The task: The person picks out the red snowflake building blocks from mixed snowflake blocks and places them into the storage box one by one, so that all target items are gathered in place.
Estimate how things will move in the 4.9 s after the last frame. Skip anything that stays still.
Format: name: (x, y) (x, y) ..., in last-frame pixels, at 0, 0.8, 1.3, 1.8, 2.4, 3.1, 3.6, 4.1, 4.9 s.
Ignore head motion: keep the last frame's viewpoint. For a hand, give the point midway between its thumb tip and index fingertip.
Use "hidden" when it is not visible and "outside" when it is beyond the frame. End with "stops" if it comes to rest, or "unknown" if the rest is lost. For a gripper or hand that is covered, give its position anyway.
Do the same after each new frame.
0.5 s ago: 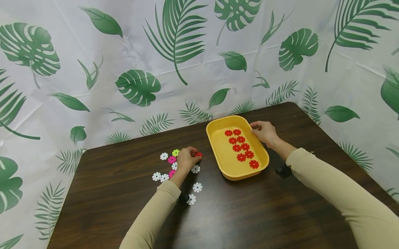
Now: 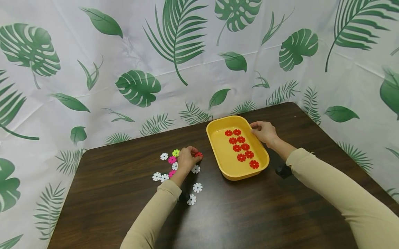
red snowflake block: (199, 155) (199, 155) (197, 154) (196, 153) (198, 147) (221, 147) (240, 153) (246, 157) (246, 165)
left hand: (202, 155) (202, 154) (201, 154) (200, 153) (202, 147) (223, 146) (243, 152) (248, 155) (247, 163)

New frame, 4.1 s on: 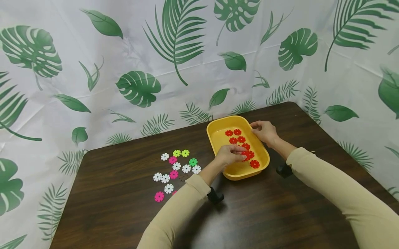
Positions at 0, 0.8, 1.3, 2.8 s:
red snowflake block: (246, 156) (246, 164) stops
left hand: (248, 154) (247, 162) (246, 164) (245, 155)

